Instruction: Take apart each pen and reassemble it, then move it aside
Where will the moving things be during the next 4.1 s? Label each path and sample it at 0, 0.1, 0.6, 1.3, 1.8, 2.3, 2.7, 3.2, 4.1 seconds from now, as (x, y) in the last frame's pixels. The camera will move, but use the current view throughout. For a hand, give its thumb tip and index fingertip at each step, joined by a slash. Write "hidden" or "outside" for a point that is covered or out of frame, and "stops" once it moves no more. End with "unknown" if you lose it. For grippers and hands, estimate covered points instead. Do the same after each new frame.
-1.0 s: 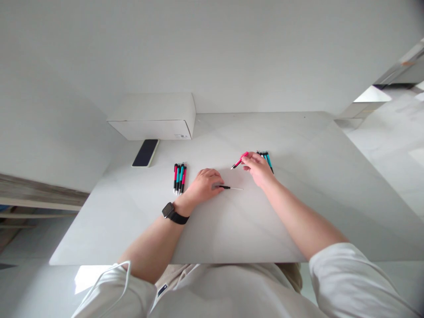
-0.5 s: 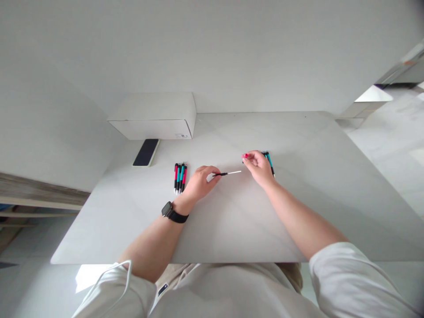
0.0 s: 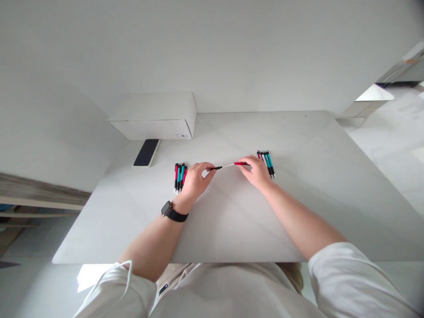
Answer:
pink pen barrel: (241, 163) (241, 164) (234, 171) stops
right hand: (239, 165)/(237, 164) (238, 166)/(236, 164) (235, 173)/(231, 172) stops

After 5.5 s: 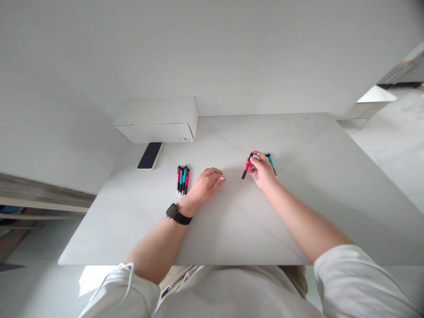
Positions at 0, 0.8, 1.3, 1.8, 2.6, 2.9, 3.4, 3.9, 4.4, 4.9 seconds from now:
pink pen barrel: (248, 163) (251, 163) (262, 153) (269, 159) (275, 162) stops
black pen grip with refill: (244, 174) (246, 173) (255, 166) (266, 169) (277, 172) stops
pink pen barrel: (187, 178) (187, 178) (187, 178) (187, 178) (187, 178) (192, 178) (200, 178) (208, 179) (223, 183) (231, 168)
black pen grip: (186, 189) (186, 189) (186, 189) (186, 189) (186, 189) hidden hidden hidden hidden (218, 169)
left hand: (224, 179)/(227, 181) (224, 179)/(226, 181) (224, 180)/(226, 181) (224, 180)/(226, 182) (223, 180)/(226, 179) (206, 172)/(206, 161) (196, 176)/(203, 164) (209, 179)/(211, 170) (226, 184)/(225, 183) (217, 174)/(217, 168)
right hand: (251, 158)/(253, 153) (253, 157)/(255, 153) (263, 148)/(266, 143) unknown

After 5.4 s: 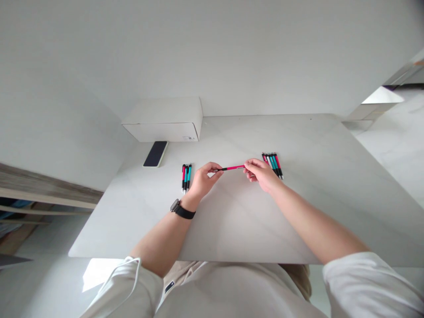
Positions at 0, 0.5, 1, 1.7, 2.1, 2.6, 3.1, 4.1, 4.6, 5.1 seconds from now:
pink pen barrel: (236, 167) (236, 170) (236, 169) (236, 170) (237, 170) (236, 170) (237, 169) (253, 169) (255, 165) (257, 163)
right hand: (245, 164)/(246, 168) (245, 170)/(245, 170) (246, 171)/(245, 168) (246, 170)/(244, 171) (246, 170)/(244, 172) (244, 172)/(244, 169) (246, 171)/(245, 169) (257, 167)/(257, 168) (260, 163)/(260, 163) (260, 161)/(259, 158)

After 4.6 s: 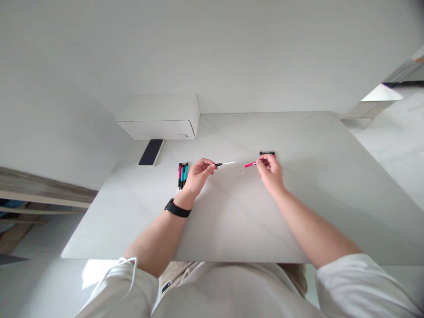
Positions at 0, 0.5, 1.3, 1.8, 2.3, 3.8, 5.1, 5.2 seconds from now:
pink pen barrel: (252, 163) (255, 161) (250, 174) hidden hidden (248, 172) stops
black pen grip: (218, 164) (218, 165) (219, 165) (223, 170) (222, 176) (214, 175) (213, 171) (212, 171)
thin white pen refill: (229, 163) (229, 163) (230, 164) (234, 170) (234, 175) (235, 170) (234, 176) (234, 176)
left hand: (215, 165)/(214, 166) (215, 165)/(214, 166) (216, 166)/(215, 166) (221, 171)/(220, 170) (226, 179)/(227, 176) (221, 176)/(222, 176) (218, 172)/(219, 172) (218, 172)/(219, 172)
right hand: (257, 161)/(258, 161) (258, 160)/(257, 156) (249, 167)/(249, 167) (244, 173)/(241, 169) (242, 174)/(239, 176) (247, 167)/(248, 167) (236, 166)/(242, 165) (238, 162)/(242, 162)

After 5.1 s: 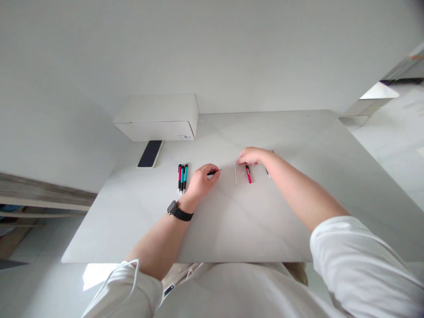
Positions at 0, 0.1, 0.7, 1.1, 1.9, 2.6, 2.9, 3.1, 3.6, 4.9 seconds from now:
black pen grip: (213, 172) (212, 172) (214, 174) (214, 174) (208, 171) (223, 183) (223, 181) (230, 173) stops
left hand: (218, 173)/(219, 173) (218, 173)/(219, 173) (221, 173)/(221, 173) (221, 173)/(221, 173) (215, 168)/(215, 167) (230, 186)/(229, 174) (231, 189)/(231, 174) (225, 179)/(224, 170) (224, 175)/(224, 175) (223, 176)/(222, 174)
right hand: (236, 166)/(242, 165) (238, 162)/(242, 162) (225, 171)/(225, 171) (223, 170)/(224, 171) (229, 172)/(226, 173) (231, 181)/(231, 185) (230, 181)/(232, 186) (237, 174)/(236, 178) (237, 174)/(236, 179) (234, 177)/(233, 176)

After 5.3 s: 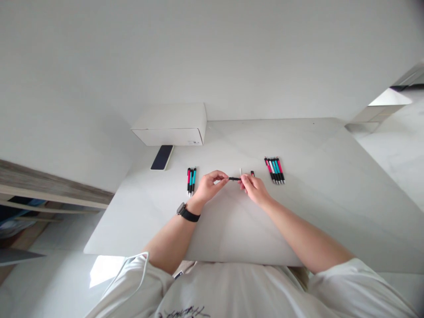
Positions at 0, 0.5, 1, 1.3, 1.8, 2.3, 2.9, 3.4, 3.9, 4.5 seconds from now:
left hand: (228, 180)/(227, 178) (228, 179)/(228, 178) (225, 176)/(225, 175) (218, 178)/(221, 177) (218, 179)/(223, 176) (217, 181)/(219, 176) (218, 178)/(219, 177) (219, 179)/(219, 173) (233, 193)/(236, 189) (232, 198)/(236, 199)
right hand: (242, 177)/(240, 184) (238, 179)/(237, 180) (242, 179)/(241, 177) (243, 177)/(241, 174) (238, 174)/(238, 171) (227, 176)/(226, 175) (227, 175)/(226, 175) (230, 169)/(228, 169) (248, 190)/(243, 189) (248, 201)/(246, 201)

